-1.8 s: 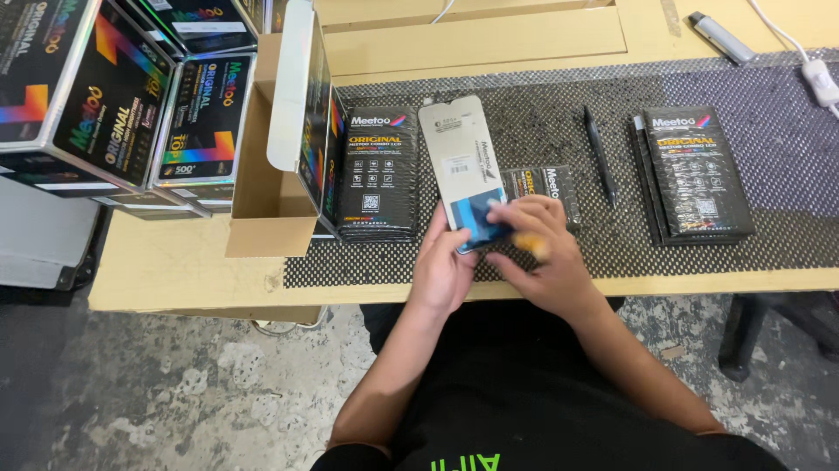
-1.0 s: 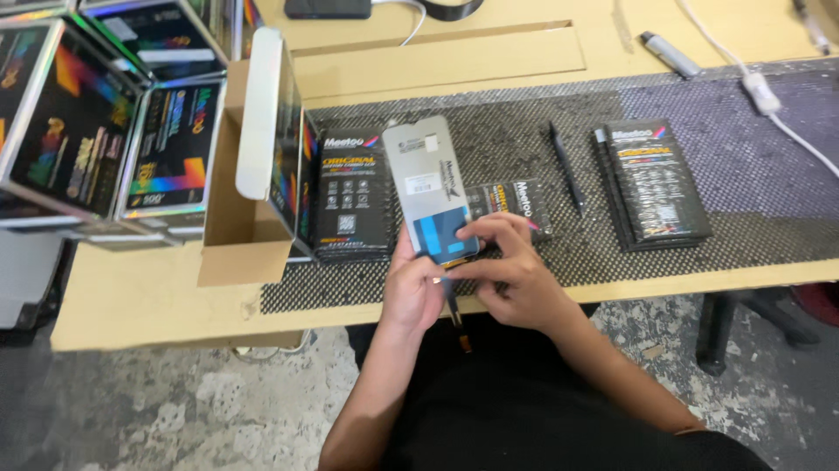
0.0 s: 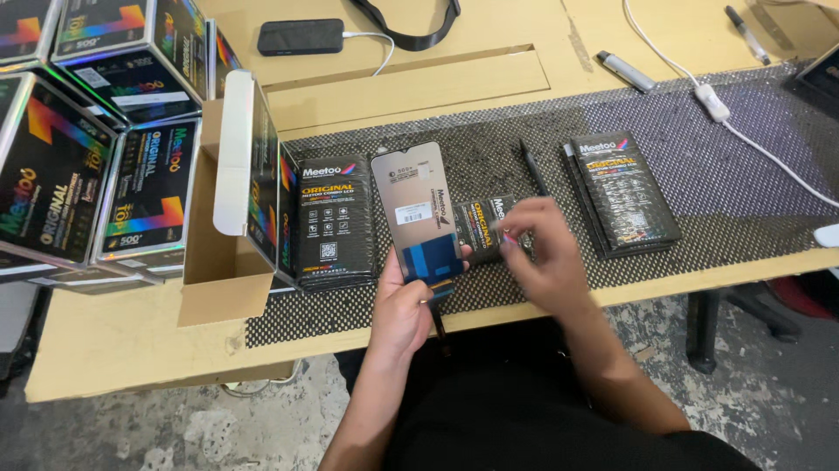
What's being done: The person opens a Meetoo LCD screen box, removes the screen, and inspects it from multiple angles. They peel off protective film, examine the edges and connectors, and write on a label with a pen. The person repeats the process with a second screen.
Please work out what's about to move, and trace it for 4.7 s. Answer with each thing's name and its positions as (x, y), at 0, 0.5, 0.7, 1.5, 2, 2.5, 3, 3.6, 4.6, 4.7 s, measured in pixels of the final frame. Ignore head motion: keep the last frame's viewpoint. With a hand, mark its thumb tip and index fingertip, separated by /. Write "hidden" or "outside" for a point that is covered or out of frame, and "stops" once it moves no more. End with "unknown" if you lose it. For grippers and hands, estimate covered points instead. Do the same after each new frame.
phone LCD screen with flex cable: (417, 213) (416, 212) (416, 212) (417, 213) (421, 223) (442, 230) (437, 233) (439, 236) stops
black pen: (535, 173) (535, 179) (535, 169) (605, 233) (558, 233) (530, 252) (528, 255) stops
left hand: (441, 305)/(431, 237) (437, 306)/(428, 232) (437, 305)/(427, 233) (436, 287)/(423, 234) (443, 277)/(426, 237) (452, 286)/(438, 239) (447, 277)/(436, 237) (447, 283)/(438, 242) (449, 277)/(444, 251) (449, 277)/(446, 253)
right hand: (499, 248)/(495, 234) (541, 220)/(540, 191) (541, 215)/(541, 171) (546, 229)/(556, 225) (465, 249)/(474, 239) (450, 256)/(463, 253) (450, 254)/(463, 253) (451, 256)/(461, 257) (449, 264)/(459, 260) (449, 264)/(459, 260)

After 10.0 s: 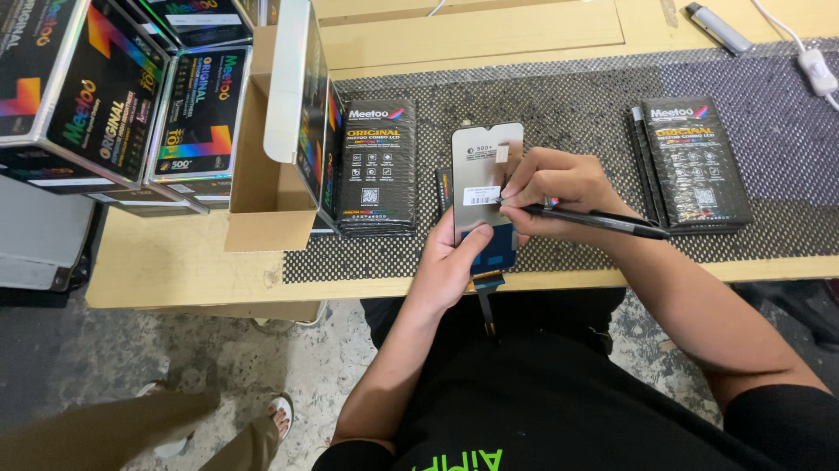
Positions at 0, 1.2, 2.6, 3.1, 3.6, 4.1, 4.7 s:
phone LCD screen with flex cable: (486, 196) (481, 195) (464, 180) (486, 191) (568, 165) (583, 164) (506, 160)
black pen: (585, 220) (617, 178) (591, 196) stops
left hand: (504, 241)/(505, 208) (500, 237)/(499, 204) (472, 261)/(468, 183) (519, 293)/(488, 196) (522, 233)/(520, 161) (541, 236)/(557, 166) (524, 265)/(521, 191)
right hand: (501, 213)/(518, 215) (510, 199)/(544, 219) (512, 277)/(506, 237) (518, 256)/(530, 206) (550, 257)/(548, 196) (559, 230)/(559, 194) (549, 286)/(547, 248)

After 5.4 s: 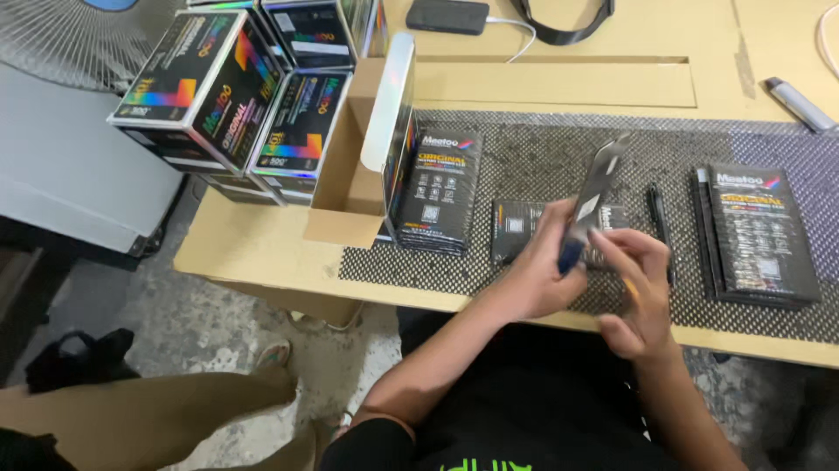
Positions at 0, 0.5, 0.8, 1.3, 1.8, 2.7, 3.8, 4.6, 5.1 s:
phone LCD screen with flex cable: (590, 203) (702, 220) (758, 220) (788, 247) (768, 242) hidden hidden hidden hidden
black Meetoo bubble sleeve: (527, 230) (527, 230) (527, 230) (625, 211) (716, 205) outside (741, 207) (762, 173) (783, 140)
black Meetoo bubble sleeve: (439, 186) (439, 186) (439, 186) (439, 186) (439, 186) (439, 186) (439, 186) (439, 186) (490, 186)
left hand: (580, 274)/(590, 207) (619, 296)/(661, 208) (593, 277)/(590, 197) (603, 284)/(617, 210) (618, 298)/(671, 197) (794, 285)/(747, 171) (735, 382)/(717, 298) (527, 286)/(505, 232) (504, 261)/(492, 220)
right hand: (598, 338)/(599, 243) (657, 260)/(654, 248) (721, 259)/(732, 225) (760, 285)/(781, 246) (706, 277)/(709, 255) (748, 288)/(745, 244) (741, 295)/(762, 244) unknown

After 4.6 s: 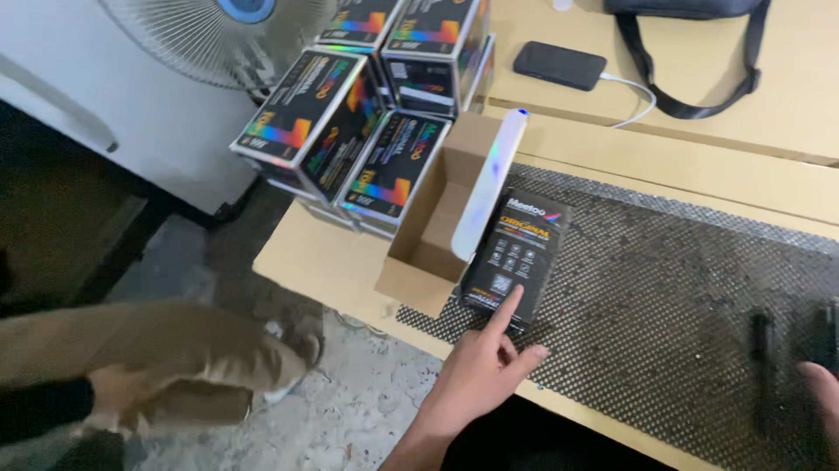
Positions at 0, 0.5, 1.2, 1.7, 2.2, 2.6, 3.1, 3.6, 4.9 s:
black Meetoo bubble sleeve: (789, 324) (829, 313) stops
black Meetoo bubble sleeve: (516, 256) (506, 245) (471, 264) (618, 273) (626, 285) (618, 296) (646, 310) (641, 319) (641, 319)
phone LCD screen with flex cable: hidden hidden hidden hidden hidden hidden (795, 344) (782, 316) (629, 180)
left hand: (545, 358)/(522, 293) (521, 328)/(510, 280) (441, 315)/(451, 307) (543, 307)/(559, 309) (541, 314)/(551, 276) (573, 344)/(528, 253) (585, 346)/(564, 265) (579, 313)/(600, 280) (610, 247)/(610, 202)

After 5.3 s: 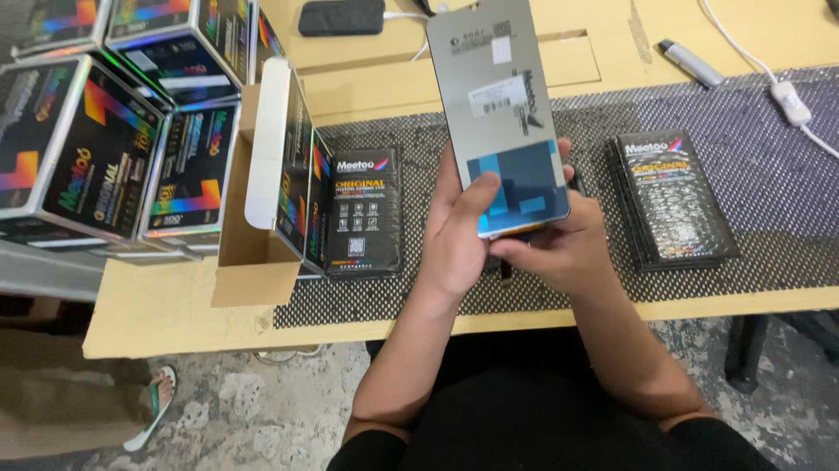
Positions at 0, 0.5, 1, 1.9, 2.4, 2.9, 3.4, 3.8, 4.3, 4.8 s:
phone LCD screen with flex cable: (498, 115) (489, 123) (487, 121) (499, 106) (455, 92) (456, 89) (492, 116) (485, 127) (489, 139) (502, 180)
left hand: (499, 180)/(507, 127) (489, 185)/(500, 134) (486, 190)/(474, 120) (491, 175)/(507, 113) (459, 155)/(469, 108) (459, 145)/(465, 106) (493, 180)/(501, 142) (489, 186)/(496, 148) (490, 199)/(499, 159) (487, 229)/(490, 193)
right hand: (498, 255)/(507, 229) (487, 247)/(482, 230) (518, 247)/(495, 246) (512, 289)/(518, 280) (520, 348)/(532, 332) (522, 289)/(516, 254) (503, 264)/(509, 228) (507, 258)/(512, 227) (500, 263)/(505, 233) (499, 224)/(495, 215)

